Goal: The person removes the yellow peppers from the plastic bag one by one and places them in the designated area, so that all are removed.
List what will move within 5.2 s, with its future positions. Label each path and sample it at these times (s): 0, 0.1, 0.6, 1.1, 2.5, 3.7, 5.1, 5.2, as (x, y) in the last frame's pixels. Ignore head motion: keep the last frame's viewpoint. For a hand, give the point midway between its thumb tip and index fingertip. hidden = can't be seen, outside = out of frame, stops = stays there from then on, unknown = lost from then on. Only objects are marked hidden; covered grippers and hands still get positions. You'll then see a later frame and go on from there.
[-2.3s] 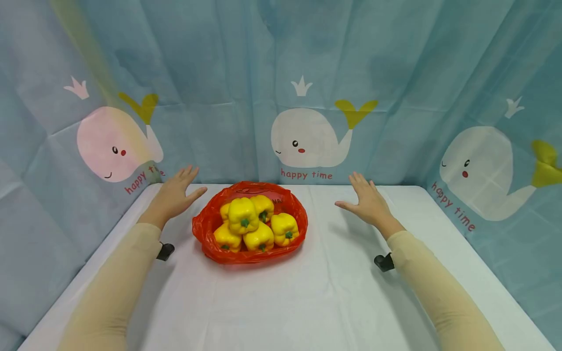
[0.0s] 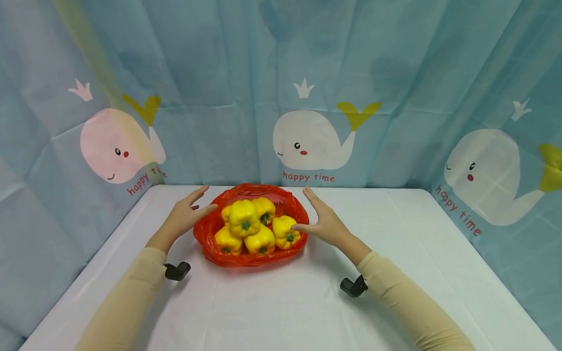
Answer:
yellow bell pepper: (244, 218) (244, 218) (244, 218) (244, 218) (243, 217) (243, 217) (273, 211) (275, 211)
right hand: (292, 207) (289, 208) (267, 215) (253, 220) (237, 216) (233, 216) (264, 211) (266, 211)

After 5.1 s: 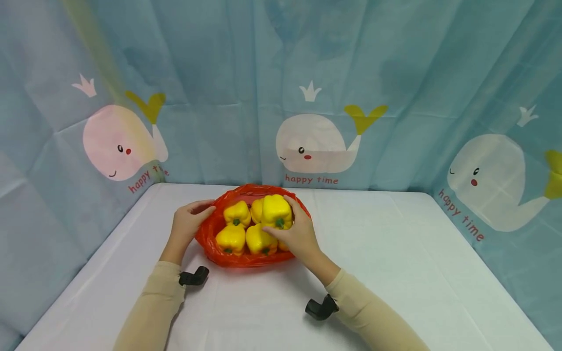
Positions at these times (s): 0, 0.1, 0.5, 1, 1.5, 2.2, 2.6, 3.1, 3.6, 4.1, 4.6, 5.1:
yellow bell pepper: (277, 212) (279, 213) (294, 214) (318, 215) (333, 216) (344, 217) stops
right hand: (268, 212) (270, 212) (284, 212) (306, 212) (324, 215) (336, 216) (338, 216) (336, 215) (337, 216) (339, 216) (341, 212) (322, 210)

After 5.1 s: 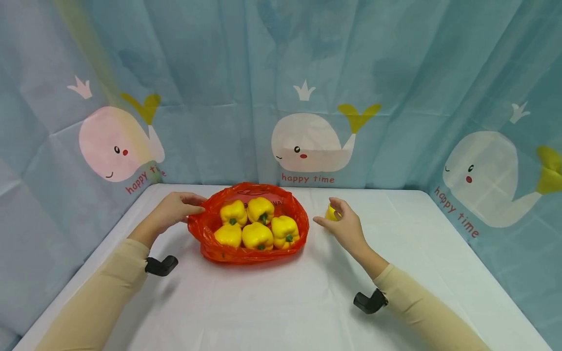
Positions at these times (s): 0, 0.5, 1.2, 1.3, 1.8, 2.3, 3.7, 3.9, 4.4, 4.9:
yellow bell pepper: (284, 231) (284, 231) (284, 231) (284, 231) (284, 230) (284, 230) (315, 211) (322, 210) (337, 205) (351, 204)
right hand: (318, 209) (296, 217) (283, 220) (282, 220) (278, 224) (277, 227) (313, 206) (321, 205) (336, 202) (350, 200)

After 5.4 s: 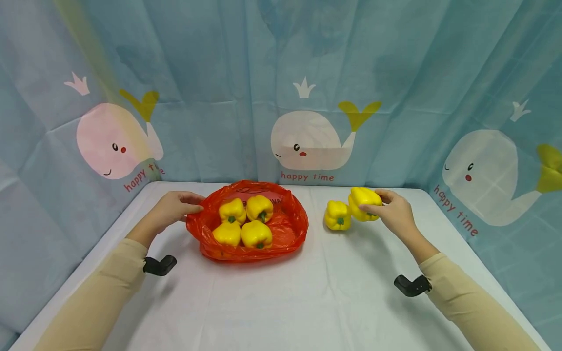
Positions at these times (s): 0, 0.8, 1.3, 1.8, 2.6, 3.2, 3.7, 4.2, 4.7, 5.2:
yellow bell pepper: (365, 204) (376, 209) (374, 213) stops
right hand: (365, 198) (376, 203) (375, 207) (374, 208) (375, 204) (339, 194) (302, 206) (275, 220) (258, 227) (251, 230)

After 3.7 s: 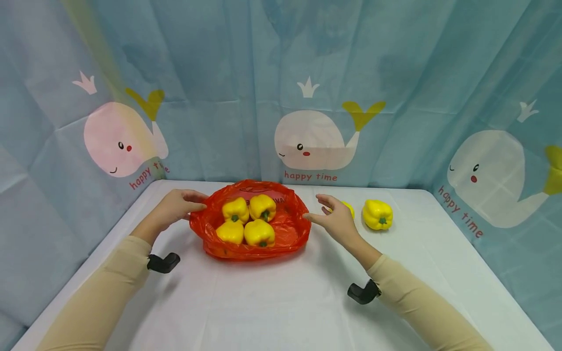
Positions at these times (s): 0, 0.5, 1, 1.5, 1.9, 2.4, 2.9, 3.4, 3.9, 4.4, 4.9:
yellow bell pepper: (259, 233) (259, 233) (259, 233) (259, 233) (258, 232) (263, 228) (290, 215) (322, 204) (346, 197) (366, 195) (385, 193)
right hand: (305, 205) (277, 219) (261, 225) (254, 229) (252, 231) (258, 225) (286, 210) (319, 199) (344, 193) (366, 189) (387, 187)

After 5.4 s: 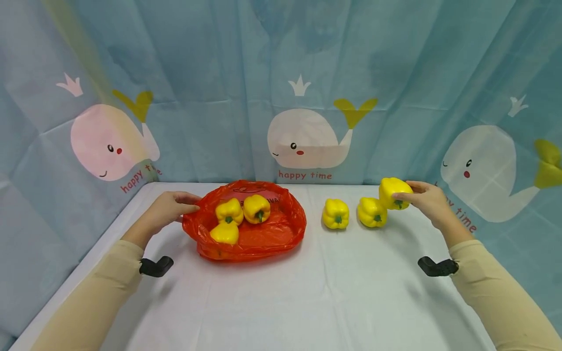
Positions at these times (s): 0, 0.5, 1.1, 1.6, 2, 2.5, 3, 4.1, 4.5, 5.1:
yellow bell pepper: (395, 193) (404, 199) (407, 207) stops
right hand: (399, 187) (407, 193) (412, 202) (412, 205) (416, 198) (376, 173) (308, 180) (256, 202) (252, 202) (249, 202)

